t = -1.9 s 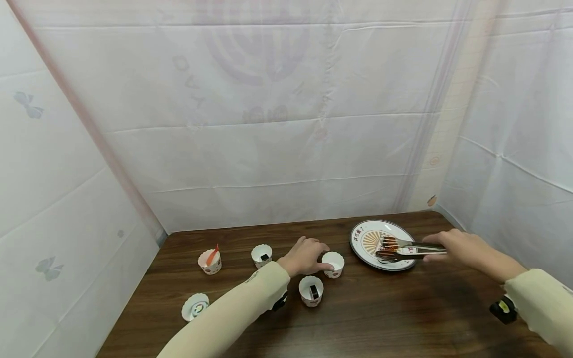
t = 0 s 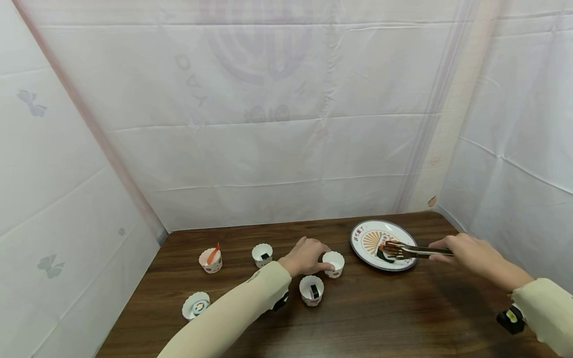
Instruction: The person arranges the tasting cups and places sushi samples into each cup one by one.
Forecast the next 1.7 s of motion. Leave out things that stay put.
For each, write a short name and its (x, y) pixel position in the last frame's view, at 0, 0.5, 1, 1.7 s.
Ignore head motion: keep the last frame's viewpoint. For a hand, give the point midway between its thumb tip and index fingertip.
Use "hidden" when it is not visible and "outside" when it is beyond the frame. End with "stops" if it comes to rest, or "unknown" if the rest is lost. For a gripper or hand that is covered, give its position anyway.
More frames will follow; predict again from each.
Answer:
metal tongs: (417, 251) (412, 246) (402, 243) (385, 243)
orange roe sushi wrapped in seaweed: (387, 254) (382, 250) (373, 247) (354, 248)
right hand: (423, 256) (419, 251) (410, 244) (393, 244)

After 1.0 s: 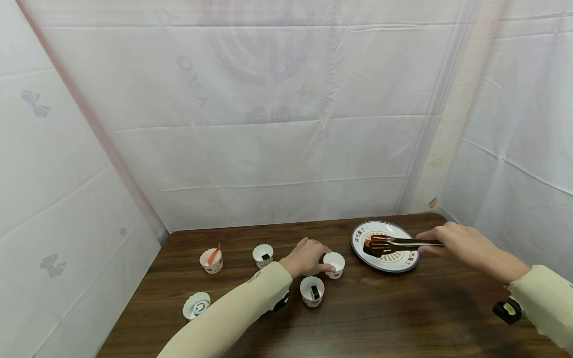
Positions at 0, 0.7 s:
metal tongs: (403, 244) (386, 244)
orange roe sushi wrapped in seaweed: (373, 248) (355, 249)
right hand: (411, 245) (393, 246)

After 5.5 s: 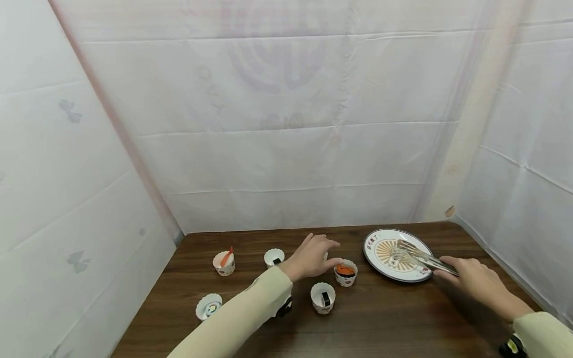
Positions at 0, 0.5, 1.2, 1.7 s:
metal tongs: (424, 259) (428, 263) (434, 267) (435, 269)
left hand: (334, 254) (314, 250) (273, 257) (260, 263)
right hand: (431, 266) (436, 270) (441, 279) (442, 283)

